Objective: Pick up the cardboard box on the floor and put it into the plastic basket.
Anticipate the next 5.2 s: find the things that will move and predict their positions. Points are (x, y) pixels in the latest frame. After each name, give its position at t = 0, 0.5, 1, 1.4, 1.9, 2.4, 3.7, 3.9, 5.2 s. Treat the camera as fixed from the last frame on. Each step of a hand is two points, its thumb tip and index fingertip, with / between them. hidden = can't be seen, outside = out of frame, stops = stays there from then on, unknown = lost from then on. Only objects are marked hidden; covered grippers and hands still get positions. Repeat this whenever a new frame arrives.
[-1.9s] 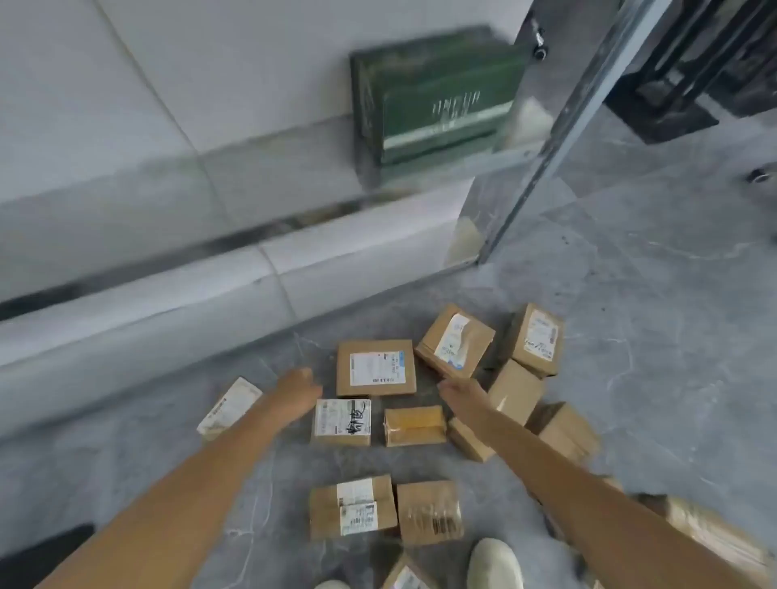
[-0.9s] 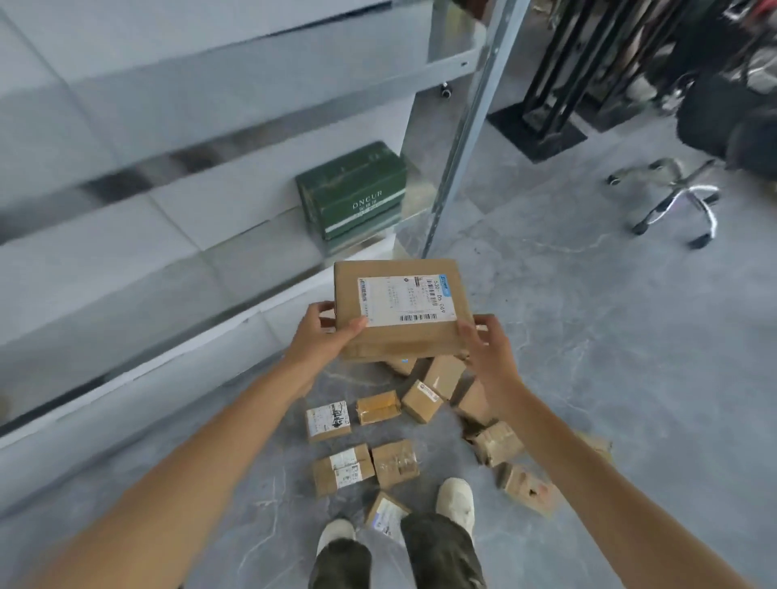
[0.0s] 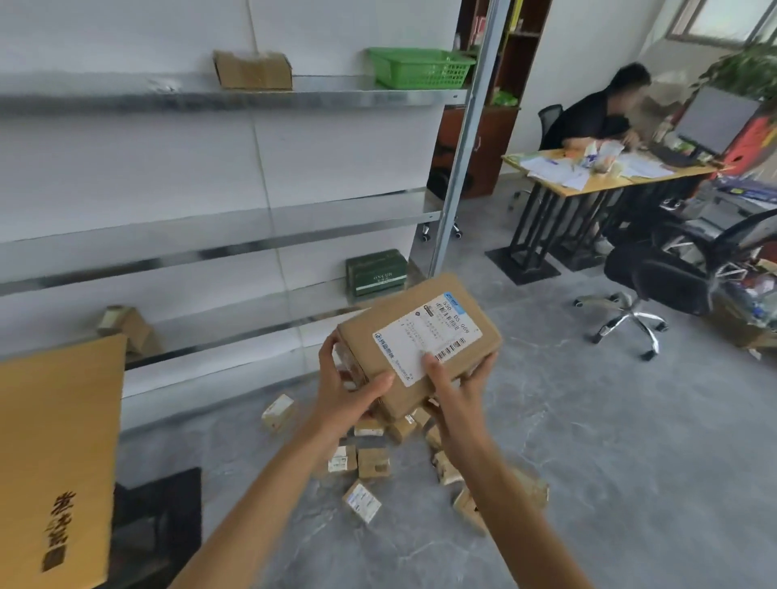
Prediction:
flat cardboard box with white and blue label: (419, 345) outside hidden hidden hidden hidden outside outside hidden
left hand: (397, 376)/(348, 332) outside/(179, 586) unknown
right hand: (423, 356)/(481, 337) (263, 577)/(286, 494) outside unknown

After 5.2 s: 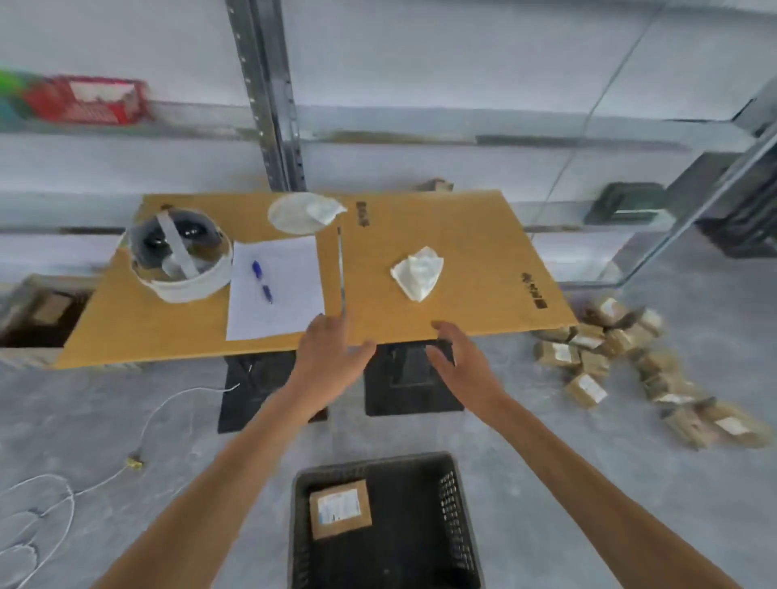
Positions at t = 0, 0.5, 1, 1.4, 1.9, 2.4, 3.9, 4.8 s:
square cardboard box with torn label marked 50: (607, 312) (607, 312) (607, 312) (607, 312) (607, 312) (607, 312) (608, 309) (741, 209)
left hand: (371, 335)/(356, 315) (730, 257)/(678, 195) outside outside outside outside/(768, 190) (597, 314)/(590, 308) (746, 197)/(727, 193)
right hand: (428, 344)/(430, 322) outside outside outside outside outside (617, 319)/(615, 322) (761, 223)/(767, 221)

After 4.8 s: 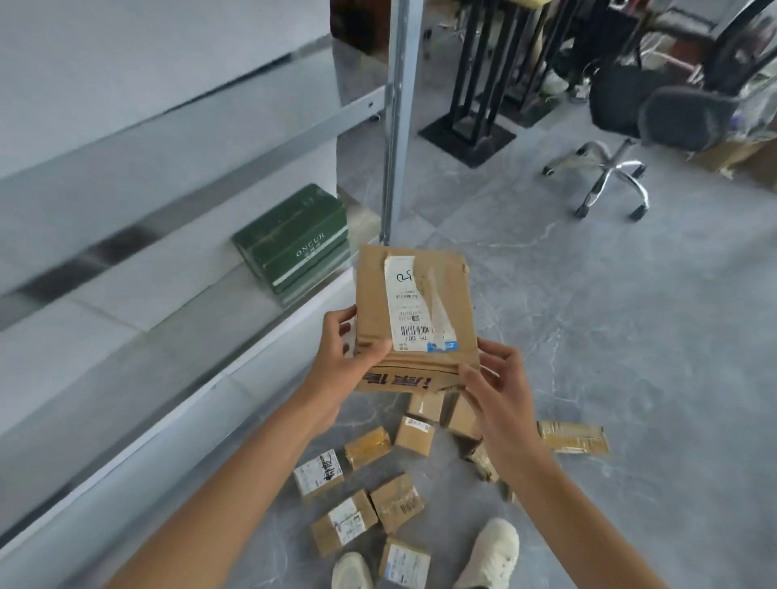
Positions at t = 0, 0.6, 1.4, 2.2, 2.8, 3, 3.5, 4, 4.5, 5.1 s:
square cardboard box with torn label marked 50: (415, 316) hidden hidden hidden hidden hidden hidden hidden hidden outside

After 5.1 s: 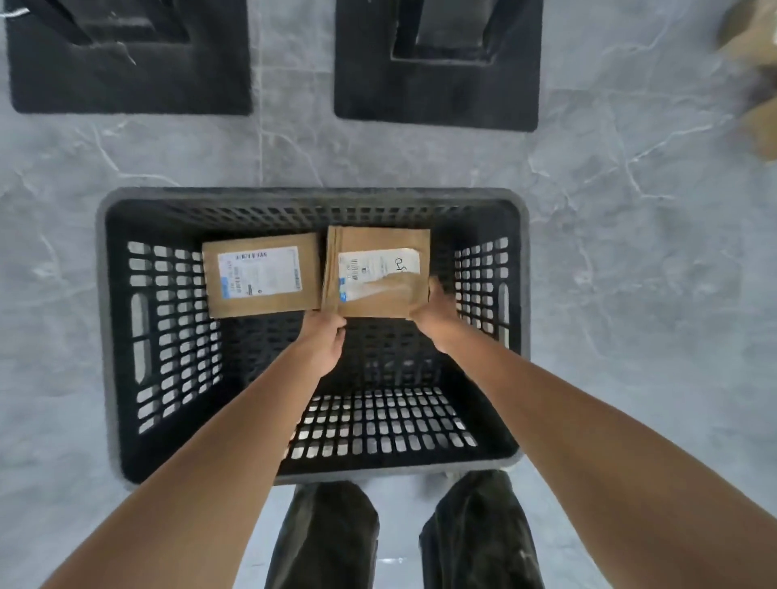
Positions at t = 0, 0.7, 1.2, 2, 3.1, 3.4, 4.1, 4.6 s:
square cardboard box with torn label marked 50: (378, 272) (418, 282) (418, 282) hidden hidden hidden hidden hidden
left hand: (343, 328)/(337, 311) (452, 184)/(475, 189) unknown
right hand: (413, 313)/(432, 275) (683, 204)/(628, 169) unknown

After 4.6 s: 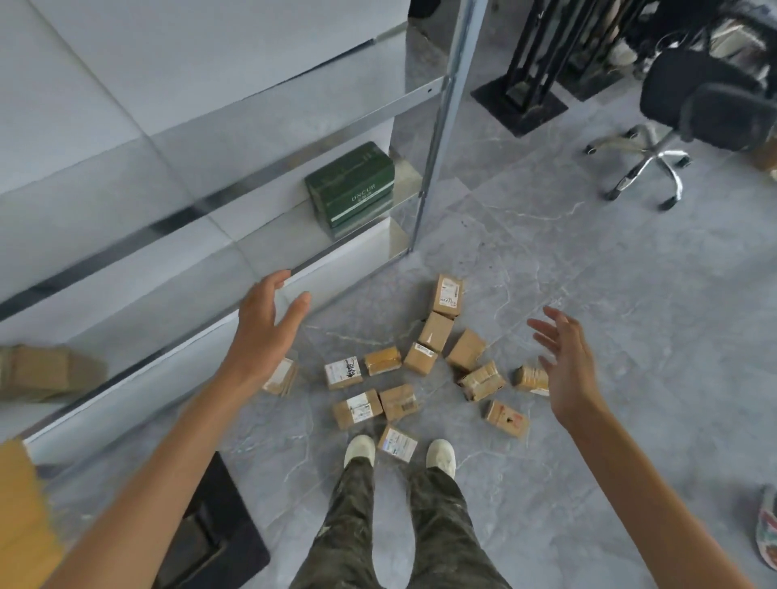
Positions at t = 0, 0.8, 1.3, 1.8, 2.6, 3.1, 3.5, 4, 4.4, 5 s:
small cardboard box with label marked 9500: (420, 357) (420, 357) (420, 357) (420, 357) (435, 371) (453, 319) (465, 316) (591, 547) outside outside
left hand: (305, 291)/(294, 268) (267, 308)/(268, 290) (347, 371)/(350, 376) (401, 351)/(398, 347) (432, 346)/(425, 355) (446, 309)/(437, 301) (446, 310)/(442, 284) outside unknown
right hand: (556, 316)/(540, 309) (487, 307)/(467, 300) (458, 352)/(445, 357) (453, 360)/(450, 364) (450, 362)/(452, 368) (466, 316)/(471, 309) (505, 341)/(507, 310) outside outside unknown

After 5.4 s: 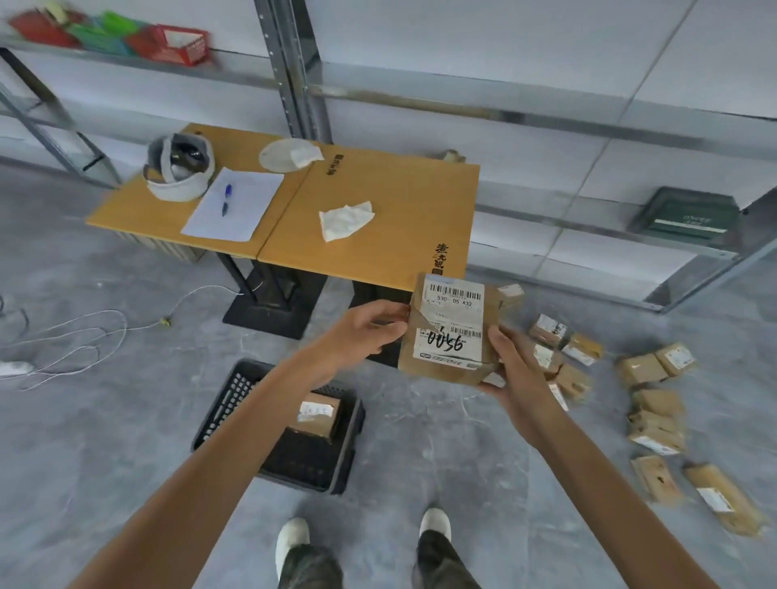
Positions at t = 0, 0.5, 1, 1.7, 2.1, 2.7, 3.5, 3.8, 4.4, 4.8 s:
small cardboard box with label marked 9500: (450, 328) (245, 326) (249, 286) (174, 322) (170, 358) (172, 414) (244, 425) (246, 443) (244, 434) (184, 425)
left hand: (405, 323)/(412, 310) (201, 335)/(221, 306) (218, 295)/(234, 275) (144, 317)/(154, 315) (142, 354)/(140, 352) (147, 407)/(161, 380) (238, 420)/(240, 410) (245, 435)/(240, 428) (244, 428)/(244, 422) (192, 372)/(192, 371)
right hand: (488, 330)/(482, 325) (275, 331)/(285, 325) (259, 302)/(281, 285) (169, 334)/(199, 323) (168, 371)/(194, 358) (168, 414)/(192, 406) (251, 409)/(255, 410) (252, 433)/(260, 431) (259, 420)/(262, 420) (255, 405)/(249, 410)

